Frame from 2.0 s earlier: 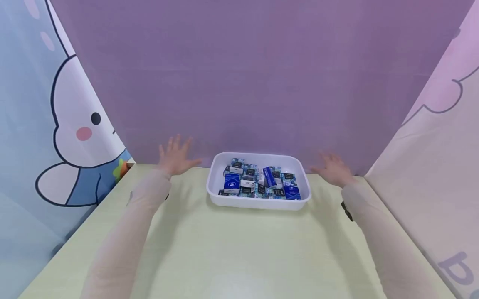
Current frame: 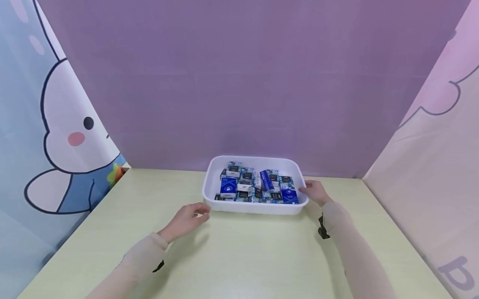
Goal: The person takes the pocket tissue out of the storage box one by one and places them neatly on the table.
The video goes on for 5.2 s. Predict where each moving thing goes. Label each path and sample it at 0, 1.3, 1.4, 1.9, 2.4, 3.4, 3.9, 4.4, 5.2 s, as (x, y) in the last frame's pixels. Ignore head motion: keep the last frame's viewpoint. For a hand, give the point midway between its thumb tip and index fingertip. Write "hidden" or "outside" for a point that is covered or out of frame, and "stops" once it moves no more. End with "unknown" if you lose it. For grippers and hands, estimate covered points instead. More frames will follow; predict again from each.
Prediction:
dark blue pocket tissue pack: (228, 187) (228, 187) (228, 187) (230, 187) (230, 187) (229, 183) (225, 173) (203, 179) (190, 202)
left hand: (208, 213) (227, 179) (228, 181) (230, 185) (230, 187) (228, 183) (224, 174) (202, 184) (190, 203)

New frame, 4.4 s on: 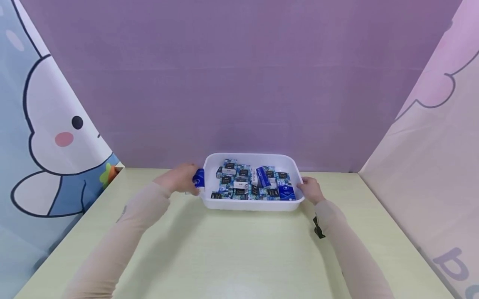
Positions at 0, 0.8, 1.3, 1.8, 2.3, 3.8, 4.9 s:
dark blue pocket tissue pack: (198, 178) (186, 202) (189, 211) (193, 218) (197, 221) (189, 216) (189, 216)
left hand: (198, 183) (186, 203) (189, 212) (193, 218) (197, 221) (187, 217) (187, 216)

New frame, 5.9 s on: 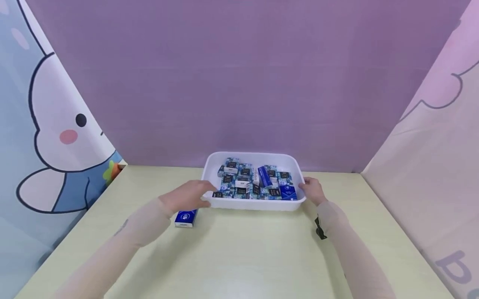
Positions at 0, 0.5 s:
left hand: (213, 199) (242, 187)

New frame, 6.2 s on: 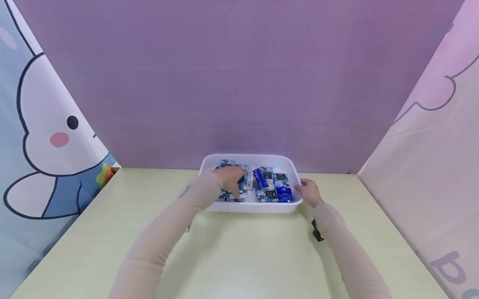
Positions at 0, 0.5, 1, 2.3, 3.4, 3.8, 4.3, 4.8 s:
floral pocket tissue pack with black label: (240, 182) (233, 190) (219, 208) (203, 229) (201, 222) stops
left hand: (242, 185) (234, 191) (221, 207) (204, 228) (201, 224) (201, 223) (202, 223) (207, 220)

